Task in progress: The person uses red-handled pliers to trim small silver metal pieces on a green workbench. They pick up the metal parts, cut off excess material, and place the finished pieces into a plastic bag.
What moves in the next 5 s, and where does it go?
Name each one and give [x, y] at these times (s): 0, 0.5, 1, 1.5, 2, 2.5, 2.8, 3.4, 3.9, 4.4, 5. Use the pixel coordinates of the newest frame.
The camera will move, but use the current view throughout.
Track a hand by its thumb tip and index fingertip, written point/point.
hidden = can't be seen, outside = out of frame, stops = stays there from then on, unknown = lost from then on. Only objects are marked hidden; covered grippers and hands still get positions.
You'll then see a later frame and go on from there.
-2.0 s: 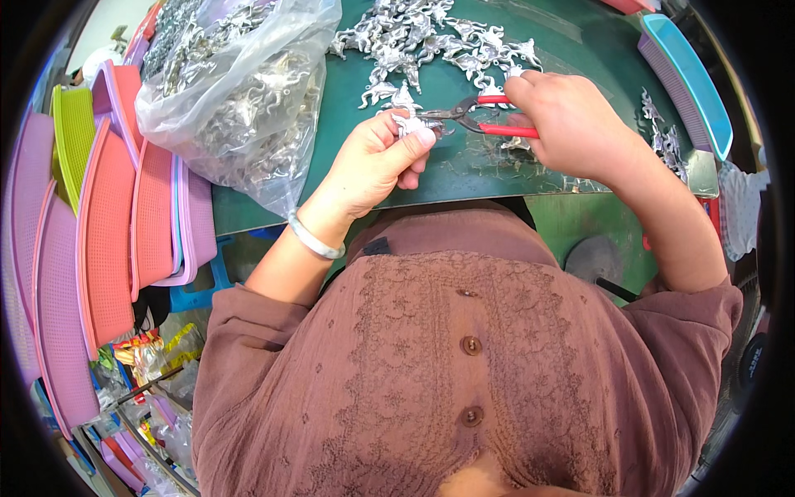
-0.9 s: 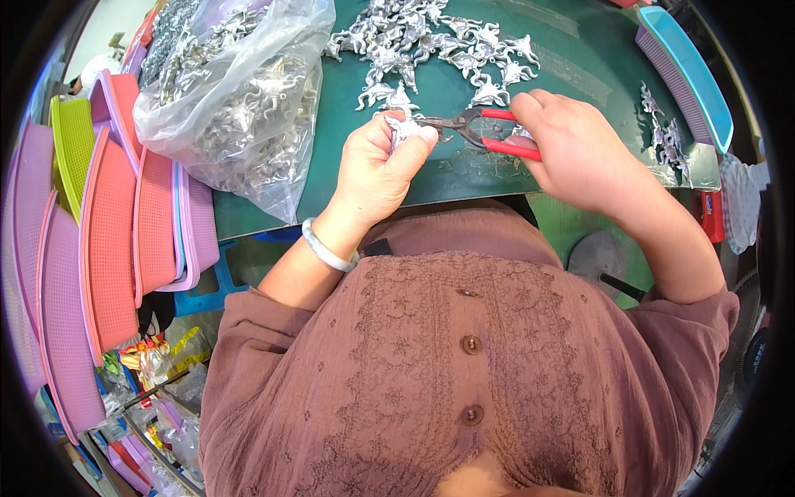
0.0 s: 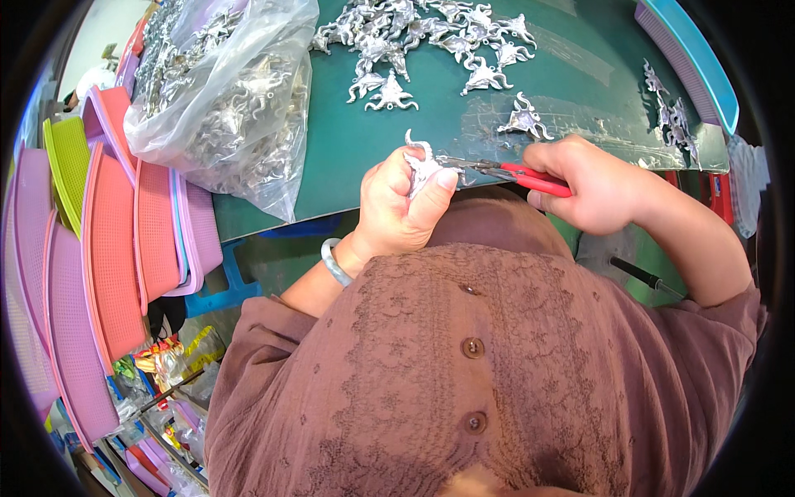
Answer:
red-handled pliers: [503, 170] [498, 160] [490, 152] [495, 161] [505, 176] [503, 168] [513, 89] [528, 85] [519, 91] [478, 108] [597, 50]
silver bull-head pendant: [425, 168] [420, 160] [412, 154] [417, 157] [427, 169] [428, 164] [395, 119] [394, 106] [408, 110] [407, 125] [401, 128]
left hand: [449, 178]/[437, 168] [445, 165]/[432, 159] [438, 155]/[424, 158] [442, 161]/[424, 162] [453, 178]/[435, 174] [447, 167]/[435, 162] [393, 119]/[411, 125] [370, 113]/[411, 105] [390, 120]/[419, 109] [424, 134]/[421, 122] [402, 132]/[413, 132]
right hand: [538, 201]/[552, 190] [528, 194]/[540, 182] [529, 175]/[530, 155] [525, 184]/[539, 171] [531, 206]/[549, 199] [521, 200]/[530, 196] [526, 138]/[531, 133] [552, 130]/[555, 107] [554, 128]/[545, 85] [538, 119]/[534, 85] [596, 70]/[614, 36]

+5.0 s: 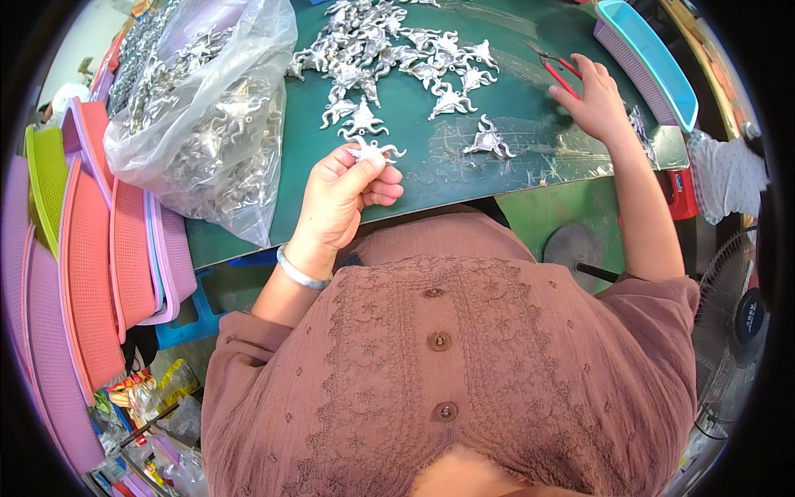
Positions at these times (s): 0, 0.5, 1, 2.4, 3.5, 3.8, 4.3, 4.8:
silver bull-head pendant: [373, 153] [380, 143] [387, 138] [353, 110] stops
silver bull-head pendant: [488, 140] [488, 140] [480, 134] [390, 95] [390, 98] [387, 97] [379, 95] [379, 100]
left hand: [374, 157]/[384, 156] [373, 151]/[392, 139] [385, 149]/[402, 135] [371, 125]/[365, 100] [317, 108]/[365, 96] [315, 108]/[364, 95] [313, 109]/[361, 100] [340, 114]/[361, 100]
right hand: [555, 89]/[573, 55] [501, 142]/[502, 104] [499, 137]/[492, 127] [426, 95]/[405, 86] [427, 92]/[403, 87] [425, 91]/[401, 86] [421, 97]/[398, 83] [419, 100]/[401, 90]

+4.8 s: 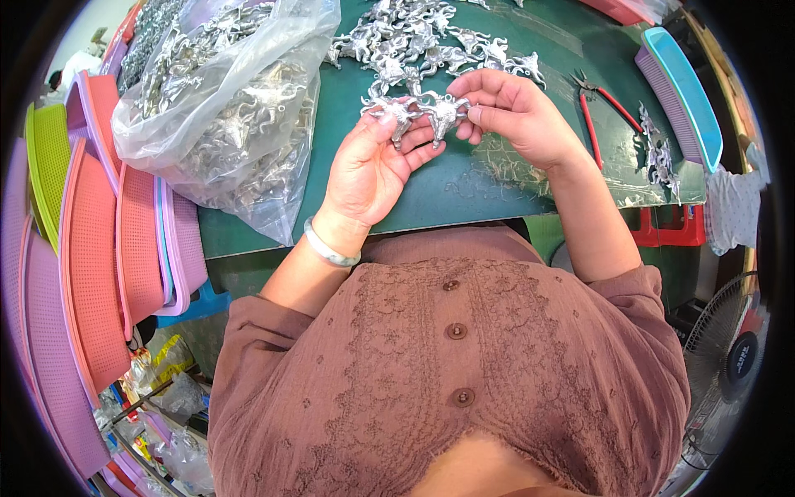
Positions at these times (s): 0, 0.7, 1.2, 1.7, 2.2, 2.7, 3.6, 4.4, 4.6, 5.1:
silver bull-head pendant: [397, 114] [380, 136] [382, 140] [381, 142] [398, 146] [406, 152] [412, 157] [419, 165] [414, 153] [420, 130]
silver bull-head pendant: [443, 112] [464, 131] [469, 137] [460, 138] [468, 139] [458, 159] [466, 146] [467, 143] [468, 138] [490, 128]
left hand: [386, 114]/[409, 101] [341, 94]/[396, 124] [331, 96]/[429, 89] [340, 93]/[428, 97] [367, 94]/[449, 102] [386, 99]/[463, 117] [391, 106]/[458, 105] [403, 115]/[457, 103] [391, 106]/[449, 100] [404, 85]/[466, 91]
right hand: [470, 110]/[451, 96] [476, 113]/[470, 111] [491, 117]/[482, 121] [485, 120]/[474, 122] [490, 120]/[483, 125] [486, 139]/[469, 142] [503, 163]/[471, 98] [481, 163]/[470, 98] [479, 157]/[478, 98] [488, 152]/[505, 107]

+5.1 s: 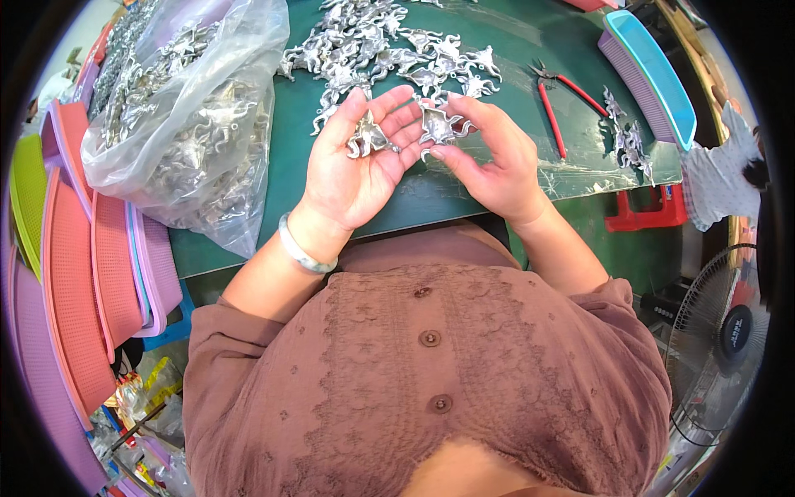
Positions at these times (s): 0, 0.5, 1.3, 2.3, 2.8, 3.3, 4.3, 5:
silver bull-head pendant: [369, 135] [391, 130] [390, 133] hidden hidden hidden hidden hidden
silver bull-head pendant: [439, 127] [472, 131] [503, 133] hidden hidden hidden [583, 129] [583, 129]
clear plastic bag of metal pieces: [188, 130] [188, 130] [188, 130] [209, 106] [199, 116] [167, 115] [186, 121] [186, 121]
silver bull-head pendant: [484, 60] [484, 60] [484, 60] [484, 60] [509, 71] [510, 70] [406, 87] [379, 126]
left hand: [350, 92]/[414, 91] [374, 75]/[443, 82] [374, 80]/[444, 89] [166, 60]/[154, 42] [186, 92]/[180, 76] unknown
right hand: [440, 151]/[451, 103] [462, 157]/[492, 115] [487, 158]/[519, 120] [504, 75]/[487, 52] [508, 87]/[511, 62] [509, 84]/[506, 57] [437, 99]/[433, 84] [414, 142]/[408, 133]

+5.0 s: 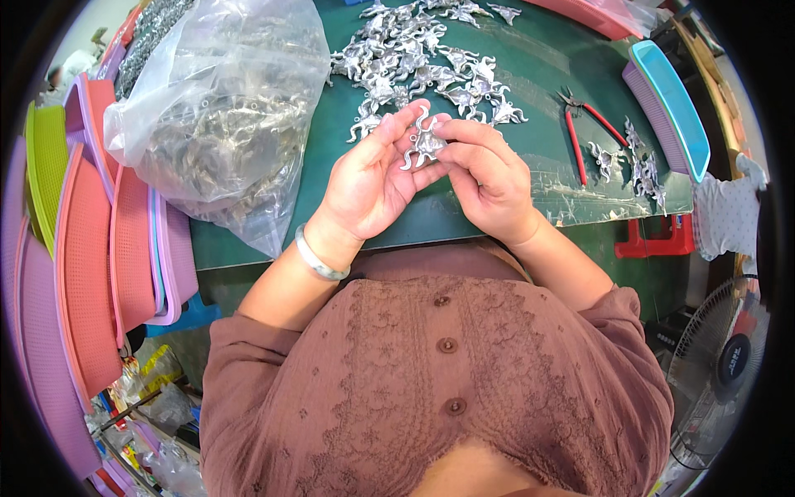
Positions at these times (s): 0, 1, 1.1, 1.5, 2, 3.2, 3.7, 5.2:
clear plastic bag of metal pieces: [224, 124] [224, 124] [224, 124] [224, 124] [224, 124] [224, 124] [224, 124] [227, 99]
silver bull-head pendant: [425, 143] [426, 160] [434, 164] [452, 176] [444, 168] [415, 177] [431, 191] hidden
silver bull-head pendant: [506, 113] [510, 114] [511, 112] [474, 138] [454, 141] [409, 158] [424, 185] hidden
left hand: [387, 113]/[429, 107] [402, 137]/[422, 116] [414, 140]/[431, 120] [442, 144]/[458, 141] [438, 150]/[446, 133] [405, 157]/[415, 125] [419, 161]/[439, 157] [154, 41]/[166, 29]
right hand: [451, 160]/[447, 151] [520, 126]/[523, 89] [522, 123]/[528, 83] [493, 142]/[494, 86] [479, 155]/[476, 141] [491, 151]/[494, 130] [491, 147]/[488, 127] [512, 110]/[508, 92]

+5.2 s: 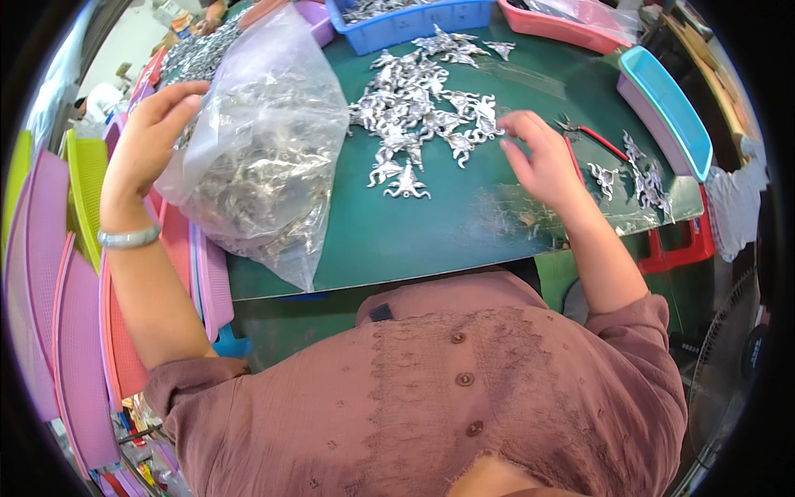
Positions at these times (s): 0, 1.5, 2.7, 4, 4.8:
clear plastic bag of metal pieces: [258, 149] [262, 166] stops
silver bull-head pendant: [488, 125] [437, 170] [436, 211] [437, 222] [433, 217]
silver bull-head pendant: [461, 144] [461, 144] [463, 154] [454, 168] [431, 201]
left hand: [191, 96]/[199, 85] [409, 156]/[441, 153] [427, 178]/[445, 184] [427, 189]/[447, 189] [393, 170]/[438, 167]
right hand: [510, 144]/[505, 127] [474, 176]/[457, 160] [481, 167]/[482, 149] [483, 165]/[471, 157] [469, 212]/[457, 202]

